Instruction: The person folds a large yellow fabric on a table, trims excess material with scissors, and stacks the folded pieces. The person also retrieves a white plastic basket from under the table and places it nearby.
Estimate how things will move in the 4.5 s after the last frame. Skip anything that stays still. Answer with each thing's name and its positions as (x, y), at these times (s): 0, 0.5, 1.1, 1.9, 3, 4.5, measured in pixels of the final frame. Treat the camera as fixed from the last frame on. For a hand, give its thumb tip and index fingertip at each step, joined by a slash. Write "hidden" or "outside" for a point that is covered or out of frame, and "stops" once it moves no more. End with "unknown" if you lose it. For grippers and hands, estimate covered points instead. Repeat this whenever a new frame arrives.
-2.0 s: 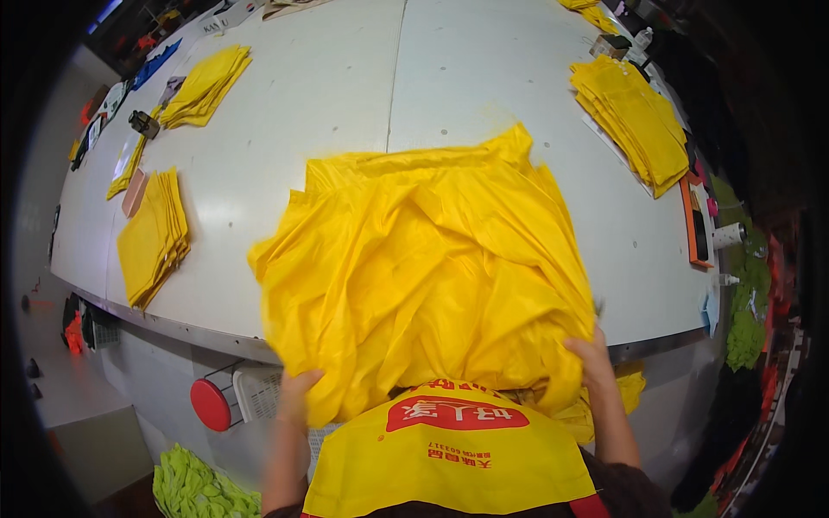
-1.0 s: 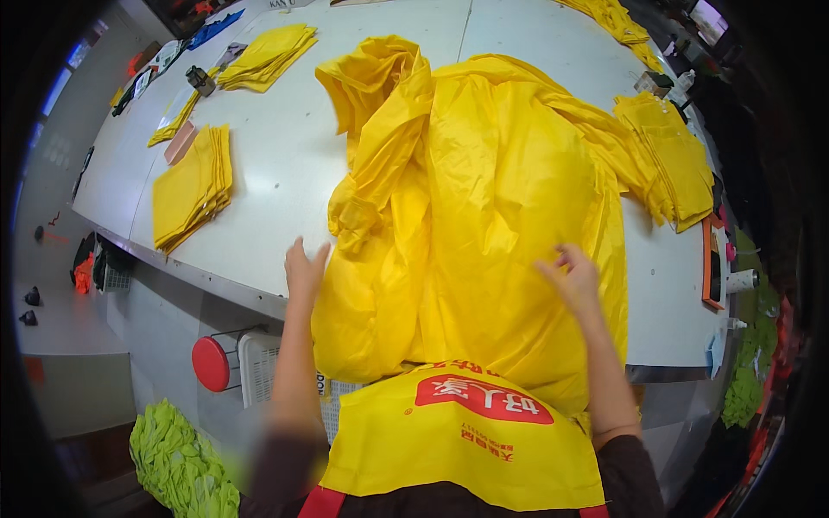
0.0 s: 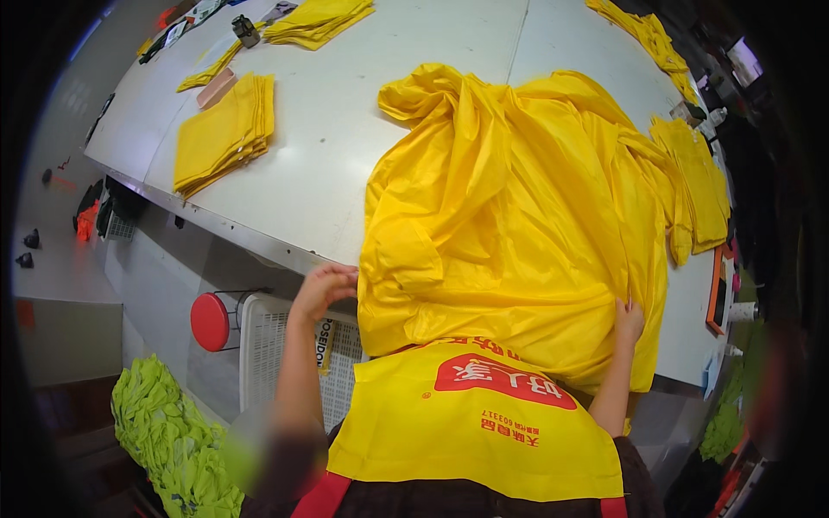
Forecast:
large yellow smock: (512, 220) (526, 209) (507, 198) (484, 180) (475, 172) (514, 195)
small thread snips: (628, 293) (504, 210) (482, 178) (454, 142) (473, 138) (612, 153)
left hand: (346, 277)/(350, 272) (387, 155)/(380, 165) (344, 205)/(329, 209) (351, 150)/(341, 159) (376, 156)/(372, 152) (366, 159)/(364, 158)
right hand: (619, 301)/(627, 309) (493, 217)/(506, 218) (461, 194)/(466, 196) (456, 138)/(446, 123) (462, 141)/(470, 146) (599, 156)/(604, 165)

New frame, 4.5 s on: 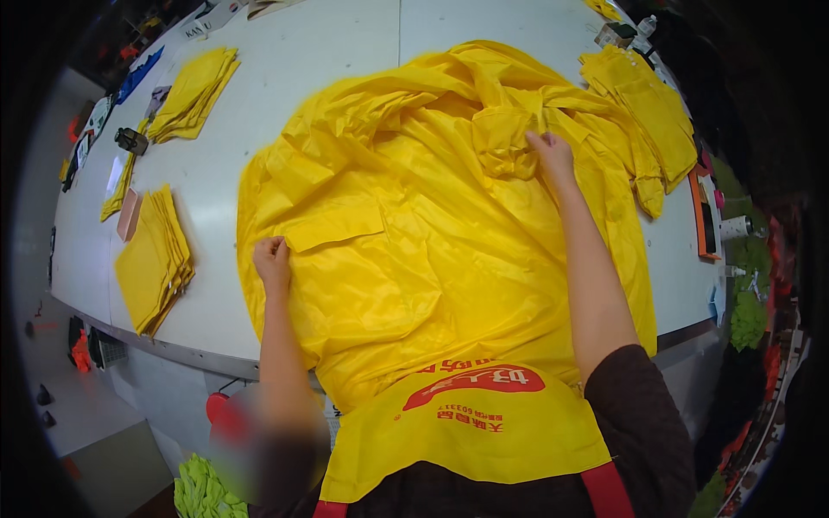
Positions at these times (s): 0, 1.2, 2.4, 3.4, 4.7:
large yellow smock: (447, 220) (440, 291) (445, 294) (442, 294) (447, 263)
small thread snips: (543, 126) (510, 285) (537, 284) (503, 300) (438, 341)
left hand: (284, 243)/(282, 243) (419, 347)/(430, 341) (411, 324)/(431, 312) (412, 351)/(422, 353) (391, 310)/(380, 300)
right hand: (529, 135)/(538, 142) (488, 301)/(493, 310) (501, 312)/(493, 302) (482, 319)/(494, 328) (419, 364)/(422, 342)

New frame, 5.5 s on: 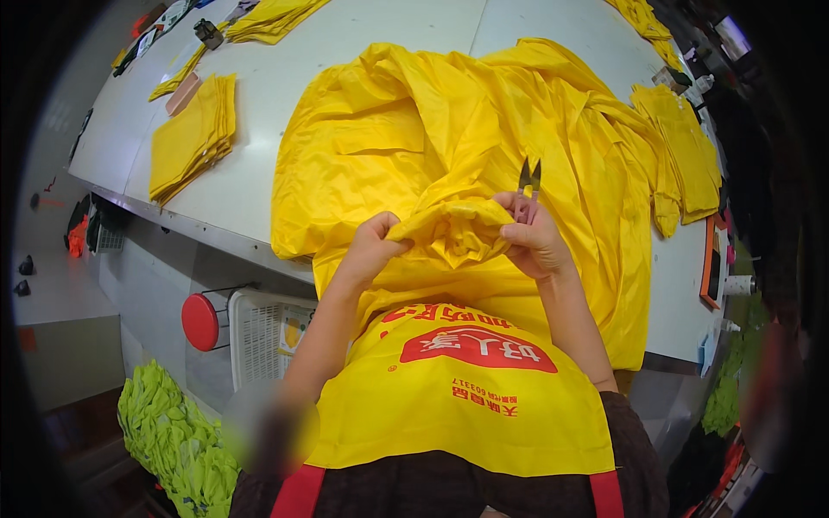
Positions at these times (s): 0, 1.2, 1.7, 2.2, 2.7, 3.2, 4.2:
large yellow smock: (473, 175) (467, 180) (466, 181) (466, 183) (469, 183) (464, 181) (441, 191)
small thread snips: (528, 185) (473, 261) (525, 226) (493, 257) (518, 232) (494, 286) (507, 233)
left hand: (408, 246)/(410, 221) (456, 240)/(464, 245) (452, 242)/(463, 247) (454, 243)/(468, 248) (456, 245)/(466, 246) (413, 318)/(411, 280) (308, 282)/(299, 275)
right hand: (497, 232)/(490, 204) (486, 251)/(486, 244) (527, 239)/(524, 236) (497, 275)/(504, 252) (507, 260)/(513, 240) (470, 300)/(481, 290) (507, 248)/(507, 234)

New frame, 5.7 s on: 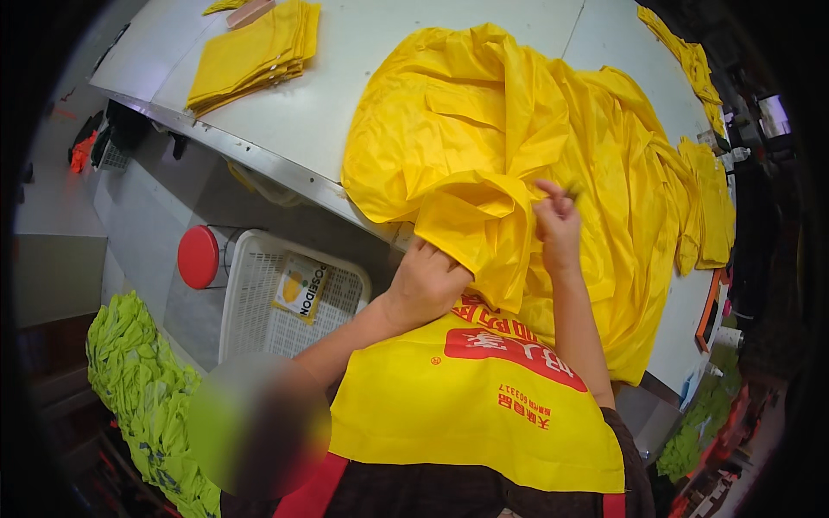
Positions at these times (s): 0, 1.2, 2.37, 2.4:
large yellow smock: (525, 188) (560, 185) (599, 183) (606, 184)
small thread snips: (570, 194) (613, 307) (672, 248) (671, 251)
left hand: (464, 272)/(475, 258) (484, 194)/(489, 155) (614, 240)/(613, 219) (622, 235)/(619, 214)
right hand: (535, 203)/(534, 187) (590, 290)/(587, 298) (664, 242)/(658, 240) (662, 245)/(655, 244)

